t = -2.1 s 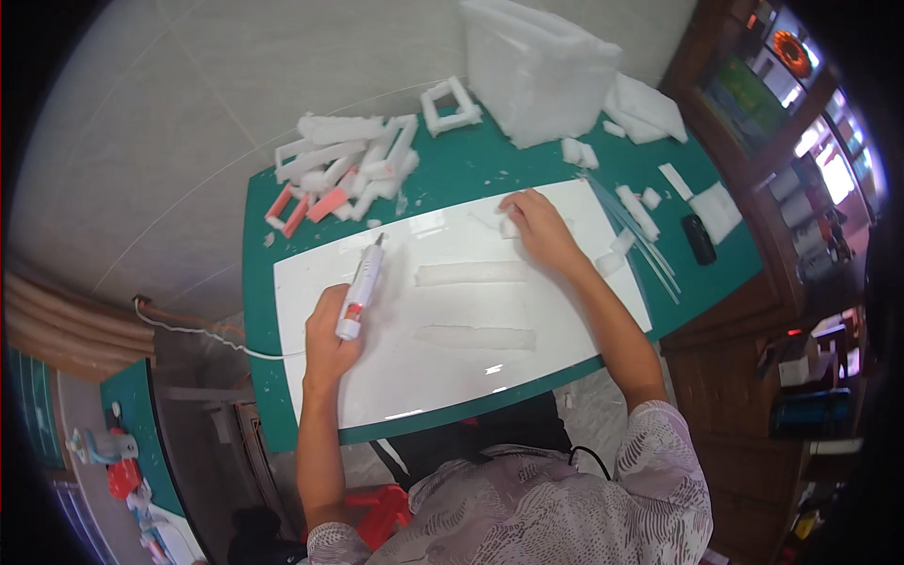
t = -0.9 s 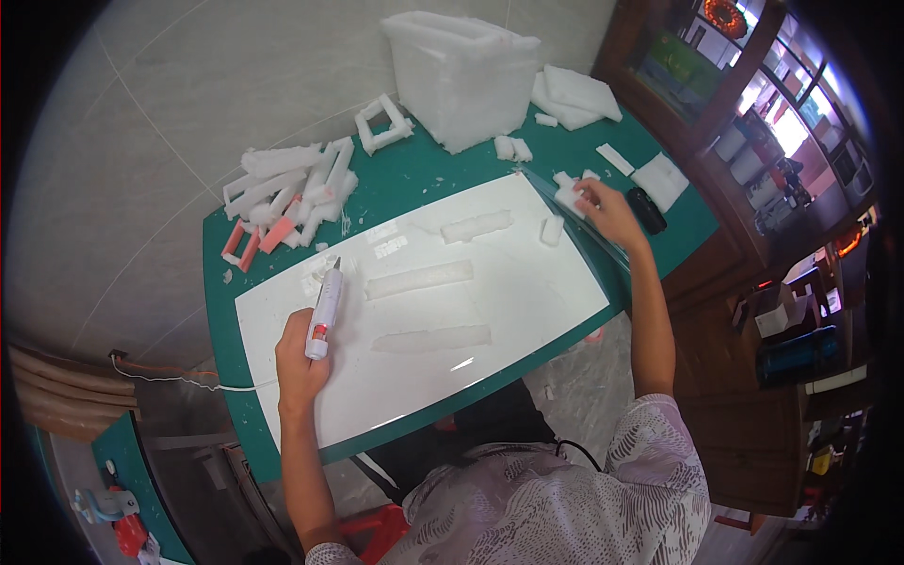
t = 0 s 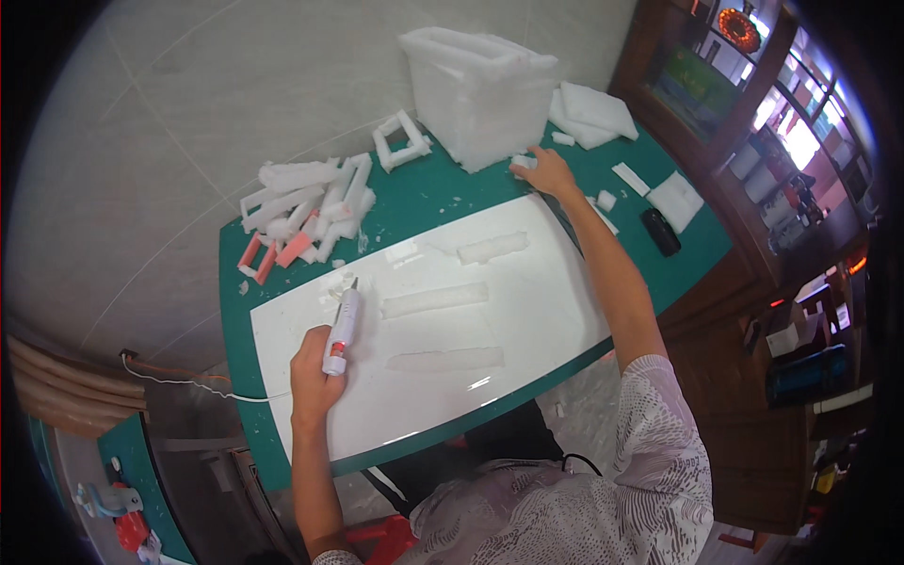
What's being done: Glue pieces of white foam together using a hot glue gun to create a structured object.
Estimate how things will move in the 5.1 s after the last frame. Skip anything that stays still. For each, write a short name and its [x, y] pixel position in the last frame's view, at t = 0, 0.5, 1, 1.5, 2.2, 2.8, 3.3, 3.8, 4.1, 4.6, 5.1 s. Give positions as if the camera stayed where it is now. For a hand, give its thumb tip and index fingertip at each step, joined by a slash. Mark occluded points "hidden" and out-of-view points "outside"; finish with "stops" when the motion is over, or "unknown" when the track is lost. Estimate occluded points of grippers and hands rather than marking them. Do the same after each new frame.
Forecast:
white hot glue gun: [342, 328] [347, 327] [348, 324] [350, 322] [344, 330] [343, 329] [319, 311] [326, 315] [339, 322] [354, 339] [353, 342]
short white foam block: [526, 160] [506, 147] [458, 212] [453, 220] [408, 280] [396, 294] [378, 295] [385, 294] [395, 290] [400, 276] [398, 278]
short white foam block: [521, 162] [492, 169] [445, 227] [433, 244] stops
left hand: [334, 350]/[332, 334] [342, 352]/[337, 333] [343, 350]/[338, 331] [343, 349]/[337, 330] [337, 361]/[335, 342] [334, 359]/[334, 341] [319, 344]/[315, 327] [324, 347]/[321, 328] [331, 354]/[331, 337] [343, 370]/[345, 358] [344, 374]/[341, 366]
right hand: [519, 173]/[531, 150] [514, 142]/[484, 143] [459, 199]/[448, 193] [448, 216]/[448, 203] [420, 284]/[408, 260] [411, 299]/[393, 276] [391, 299]/[378, 281] [399, 300]/[384, 281] [405, 291]/[392, 267] [408, 276]/[403, 243] [403, 281]/[398, 251]

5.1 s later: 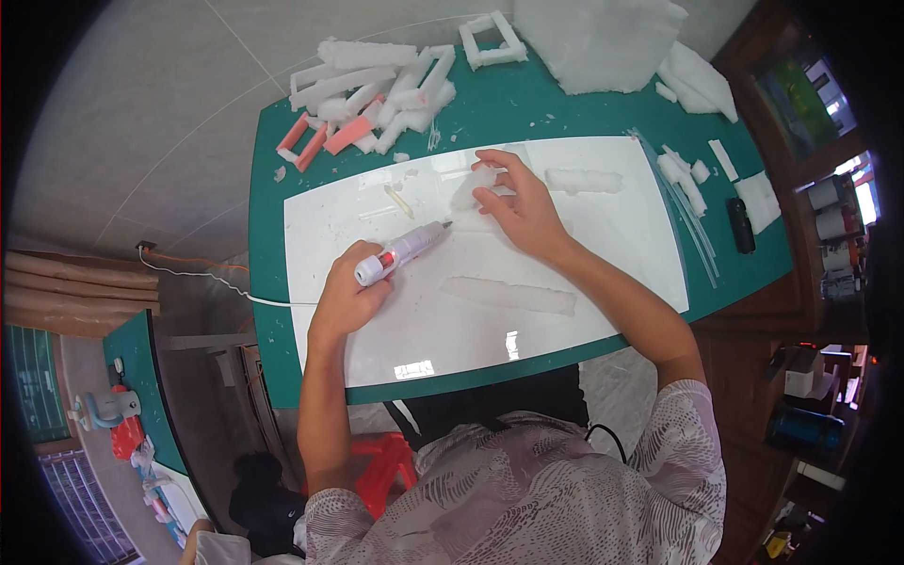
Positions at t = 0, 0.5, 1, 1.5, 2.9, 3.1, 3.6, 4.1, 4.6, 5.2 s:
white hot glue gun: [403, 251] [403, 252] [406, 245] [400, 243] [389, 236] [388, 233] [392, 229] [384, 233] [399, 232] [385, 218]
short white foam block: [473, 188] [474, 186] [475, 188] [473, 186] [614, 201] [623, 230] stops
translucent glue stick: hidden hidden hidden hidden hidden hidden [694, 226] [712, 207] [730, 209] [521, 284]
left hand: [385, 287]/[383, 277] [386, 286]/[380, 275] [391, 281]/[388, 267] [388, 281]/[388, 260] [377, 263]/[376, 254] [374, 263]/[373, 254] [375, 260]/[373, 253] [371, 261]/[374, 250] [386, 259]/[387, 240] [380, 250]/[378, 232]
right hand: [478, 193]/[477, 157] [478, 192]/[477, 158] [477, 192]/[478, 157] [478, 191]/[476, 159] [610, 213]/[608, 185] [642, 222]/[640, 199] [676, 215]/[681, 210] [712, 197]/[703, 196] [732, 185]/[731, 193] [540, 311]/[522, 306]

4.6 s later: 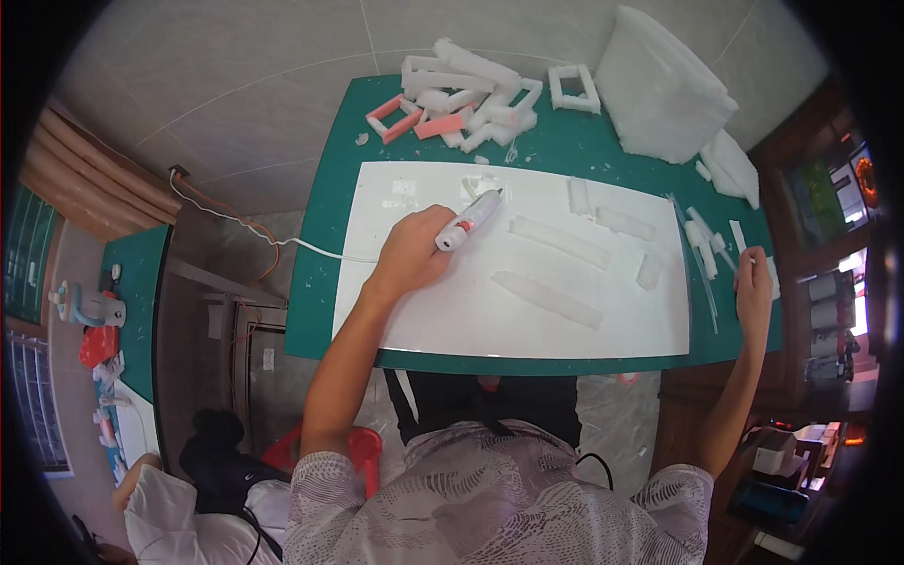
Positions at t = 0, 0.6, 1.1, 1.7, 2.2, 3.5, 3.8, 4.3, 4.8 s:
white hot glue gun: [469, 220] [462, 205] [451, 185] [448, 184] [448, 183] [457, 187] [443, 191] [430, 184] [448, 202]
short white foam block: [650, 271] [650, 271] [650, 271] [650, 271] [650, 271] [650, 271] [650, 271] [641, 252] [631, 233]
translucent glue stick: [740, 277] [575, 284] [456, 329] [460, 332] [453, 336] [447, 335] [401, 298] [320, 282] [308, 260]
left hand: [449, 240]/[456, 224] [447, 230]/[452, 214] [440, 217]/[437, 192] [443, 212]/[434, 187] [441, 210]/[432, 186] [447, 220]/[438, 187] [435, 216]/[437, 197] [432, 224]/[439, 190] [436, 241]/[449, 217]
right hand: [746, 257]/[744, 264] [587, 309]/[570, 304] [448, 304]/[442, 334] [459, 302]/[449, 333] [448, 301]/[437, 327] [446, 290]/[429, 316] [421, 317]/[403, 317] [616, 276]/[625, 258] [627, 246]/[633, 213]

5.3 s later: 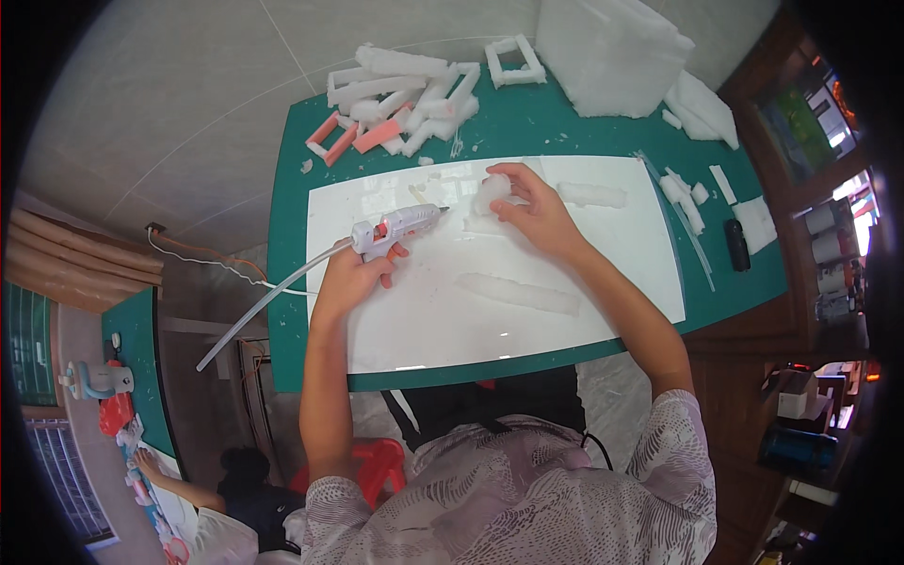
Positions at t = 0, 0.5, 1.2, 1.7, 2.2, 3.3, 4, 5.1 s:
white hot glue gun: [398, 227] [409, 240] [414, 245] [413, 243] [414, 234] [401, 211] [402, 211] [389, 212]
short white foam block: [489, 196] [494, 192] [495, 194] [494, 194] [492, 195] [472, 204] stops
translucent glue stick: [266, 299] [277, 298] [278, 304] [278, 304] [285, 310] [307, 326] [305, 328] [295, 326]
left hand: [387, 268]/[399, 246] [396, 273]/[410, 257] [401, 278]/[403, 275] [402, 276]/[400, 274] [403, 271]/[408, 259] [395, 249]/[402, 236] [395, 248]/[401, 236] [388, 248]/[397, 228]
right hand: [494, 204]/[491, 172] [493, 202]/[493, 171] [492, 203]/[490, 172] [492, 204]/[489, 174] [490, 206]/[489, 173] [480, 216]/[473, 178] [483, 222]/[473, 190] [480, 225]/[477, 195]

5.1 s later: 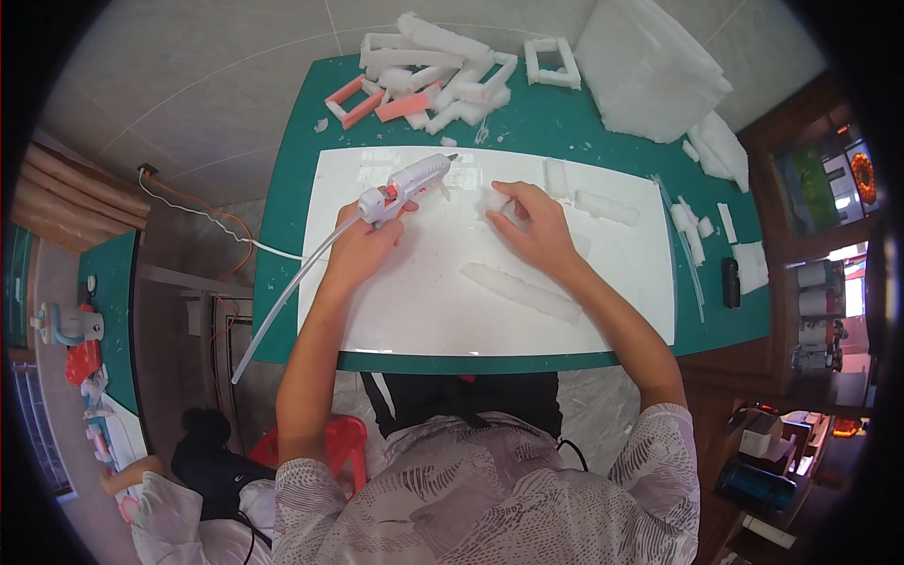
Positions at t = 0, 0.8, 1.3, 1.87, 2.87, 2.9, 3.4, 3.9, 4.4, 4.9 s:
short white foam block: [493, 202] [491, 198] [489, 198] [492, 206] [489, 208] [490, 207] [488, 203] [484, 201] [484, 201] [469, 231]
right hand: [493, 218]/[495, 187] [497, 219]/[495, 175] [495, 214]/[495, 179] [499, 220]/[487, 190] [497, 226]/[487, 195] [497, 226]/[488, 194] [494, 224]/[482, 189] [507, 230]/[490, 176] [515, 231]/[513, 209] [513, 228]/[514, 217]

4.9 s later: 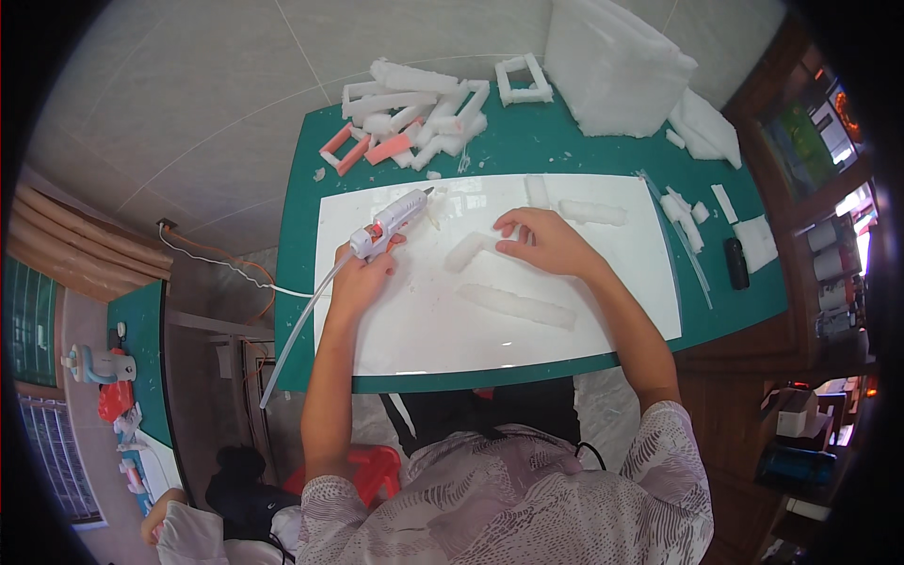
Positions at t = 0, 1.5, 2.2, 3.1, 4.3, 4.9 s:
white hot glue gun: [390, 223] [402, 231] [392, 229] [405, 233] [402, 246] [399, 246]
short white foam block: [462, 254] [588, 186] [544, 219] [564, 223] [558, 226] [557, 226]
long white foam strip: [508, 242] [521, 182] [483, 238] [504, 230] stops
translucent glue stick: [297, 325] [303, 329] [303, 330] [298, 318] [285, 312] [280, 307]
left hand: [388, 262]/[397, 237] [396, 272]/[409, 235] [395, 264]/[404, 235] [396, 271]/[409, 242] [390, 276]/[396, 269] [390, 276]/[391, 273]
right hand: [503, 246]/[503, 235] [544, 185]/[544, 176] [532, 259]/[543, 261] [565, 241]/[563, 217] [559, 244]/[558, 228] [558, 244]/[556, 227]

